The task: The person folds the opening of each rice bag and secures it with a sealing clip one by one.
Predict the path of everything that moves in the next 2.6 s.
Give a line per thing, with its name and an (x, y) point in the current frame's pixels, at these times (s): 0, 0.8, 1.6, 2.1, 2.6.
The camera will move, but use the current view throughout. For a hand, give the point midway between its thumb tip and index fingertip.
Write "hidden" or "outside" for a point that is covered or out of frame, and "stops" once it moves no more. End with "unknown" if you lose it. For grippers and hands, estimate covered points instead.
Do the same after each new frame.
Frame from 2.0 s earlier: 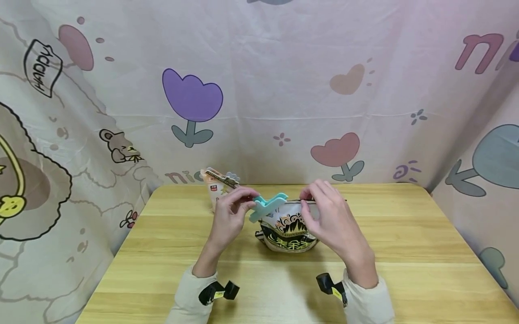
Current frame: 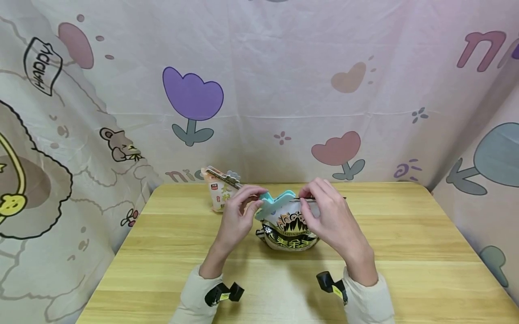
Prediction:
large white rice bag with black and gold label: (288, 228) (296, 228) (297, 225) (292, 210) (285, 192)
left hand: (261, 198) (287, 201) (285, 193) (281, 173) (274, 157)
right hand: (299, 202) (312, 201) (312, 192) (303, 169) (294, 155)

